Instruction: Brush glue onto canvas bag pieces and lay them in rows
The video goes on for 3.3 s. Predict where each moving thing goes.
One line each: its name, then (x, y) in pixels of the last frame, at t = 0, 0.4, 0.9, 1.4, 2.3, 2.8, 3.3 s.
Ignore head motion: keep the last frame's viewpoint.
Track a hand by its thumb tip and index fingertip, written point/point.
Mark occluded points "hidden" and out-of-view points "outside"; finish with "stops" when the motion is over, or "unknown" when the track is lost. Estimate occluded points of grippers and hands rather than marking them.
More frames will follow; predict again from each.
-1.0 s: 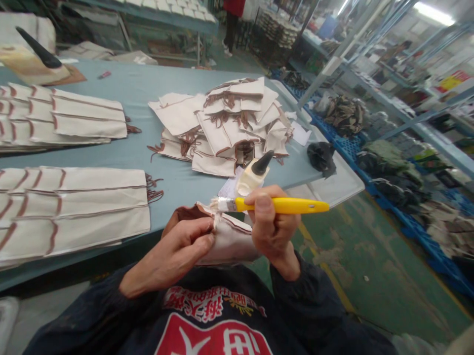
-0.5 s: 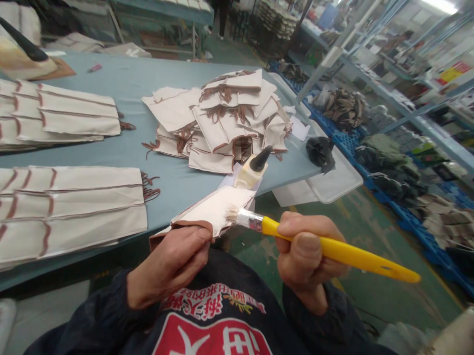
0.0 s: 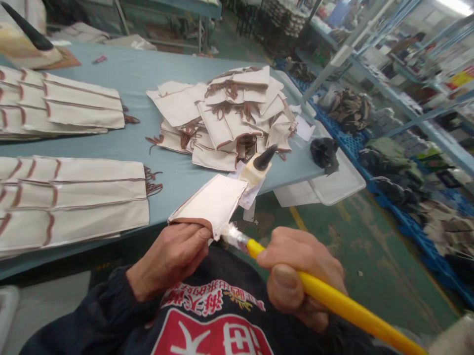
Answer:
yellow-handled glue brush: (318, 290) (270, 301) (316, 236) (240, 180) (324, 207) (314, 198) (286, 193)
cream canvas bag piece with brown trim: (209, 207) (210, 210) (212, 209) (217, 227) (244, 220) (241, 224) (239, 222)
left hand: (203, 236)/(211, 248) (204, 238)/(212, 249) (202, 236)/(205, 253) (209, 254)/(217, 271) (238, 215)/(240, 224) (223, 220)/(218, 228) (227, 220)/(230, 230)
right hand: (271, 261)/(251, 267) (248, 283)/(234, 281) (306, 226)/(282, 234) (239, 177)/(230, 177) (317, 197)/(296, 206) (291, 185)/(274, 196) (276, 186)/(259, 196)

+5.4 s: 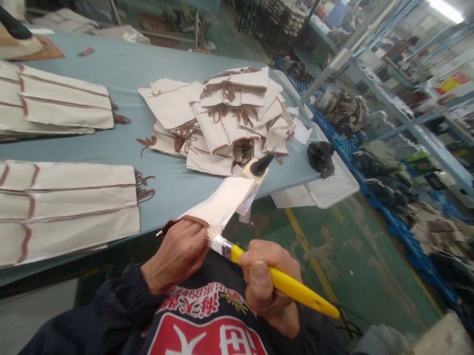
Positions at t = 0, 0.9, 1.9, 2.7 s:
yellow-handled glue brush: hidden (271, 260) (261, 290) hidden
cream canvas bag piece with brown trim: (215, 209) (210, 209) (213, 212) (227, 217)
left hand: (206, 235)/(213, 243) (206, 229)/(211, 241) (205, 233)/(205, 250) (217, 232)/(214, 248)

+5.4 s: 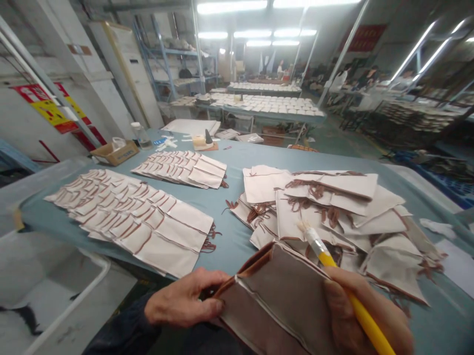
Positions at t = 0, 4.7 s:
yellow-handled glue brush: (348, 294) (355, 277)
cream canvas bag piece with brown trim: (278, 301) (178, 236)
cream canvas bag piece with brown trim: (267, 187) (266, 258)
left hand: (231, 313)/(232, 311) (283, 221)/(279, 224)
right hand: (312, 268)/(305, 268) (333, 281)/(320, 264)

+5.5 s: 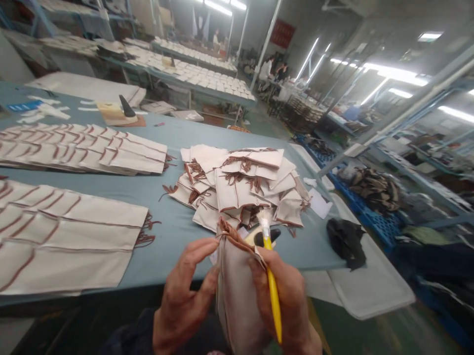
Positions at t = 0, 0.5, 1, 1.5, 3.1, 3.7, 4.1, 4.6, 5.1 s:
yellow-handled glue brush: (272, 278) (193, 333) (191, 352) outside hidden outside hidden outside outside
cream canvas bag piece with brown trim: (240, 291) (166, 310) (156, 316) outside outside outside outside hidden outside
left hand: (210, 265)/(216, 248) (162, 295)/(176, 287) (139, 344)/outside outside unknown
right hand: (254, 261)/(244, 256) (179, 309)/(176, 306) (163, 354)/(173, 338) outside unknown

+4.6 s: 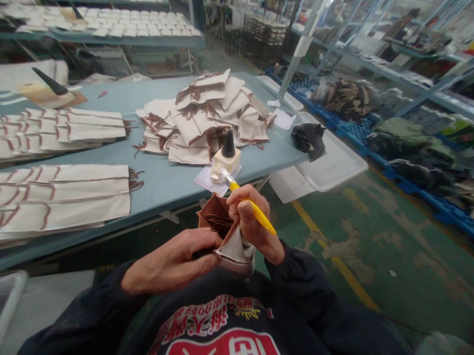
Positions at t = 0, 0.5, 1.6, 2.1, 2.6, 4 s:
yellow-handled glue brush: (248, 202) (246, 205) (185, 190) (220, 179) (222, 173) (221, 180)
cream canvas bag piece with brown trim: (226, 235) (205, 257) (137, 207) (154, 205) (164, 204) (168, 203)
left hand: (222, 257)/(223, 267) (197, 265)/(209, 257) (134, 214)/(138, 225) unknown
right hand: (243, 200)/(227, 204) (270, 186)/(245, 205) (193, 175)/(196, 194) (223, 169)/(222, 179) (218, 167)/(219, 175) (221, 182)/(216, 181)

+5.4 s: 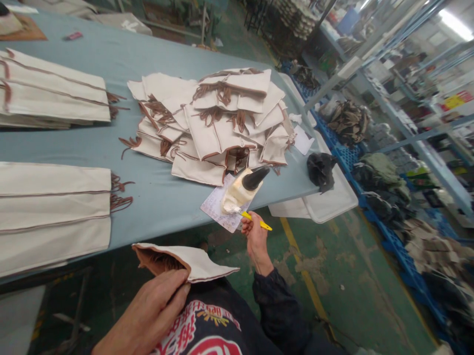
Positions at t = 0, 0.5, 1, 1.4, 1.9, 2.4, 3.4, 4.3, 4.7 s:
yellow-handled glue brush: (250, 217) (247, 217) (244, 226) (239, 235) outside outside (177, 343) (239, 283) outside
cream canvas bag piece with brown trim: (185, 263) (177, 266) (165, 278) (152, 297) (120, 312) (109, 316) (135, 281) (187, 294) outside
left hand: (189, 285)/(195, 280) (178, 289)/(185, 283) (163, 300)/(172, 296) (133, 310)/(150, 310) (101, 335)/(113, 346) (83, 350)/outside (110, 313)/(105, 349) (161, 307)/(174, 311) outside/(171, 338)
right hand: (252, 213)/(248, 214) (251, 212)/(246, 214) (238, 226)/(236, 222) (236, 236)/(234, 231) outside/(250, 345) outside (181, 334)/(172, 333) (257, 278)/(239, 275) outside

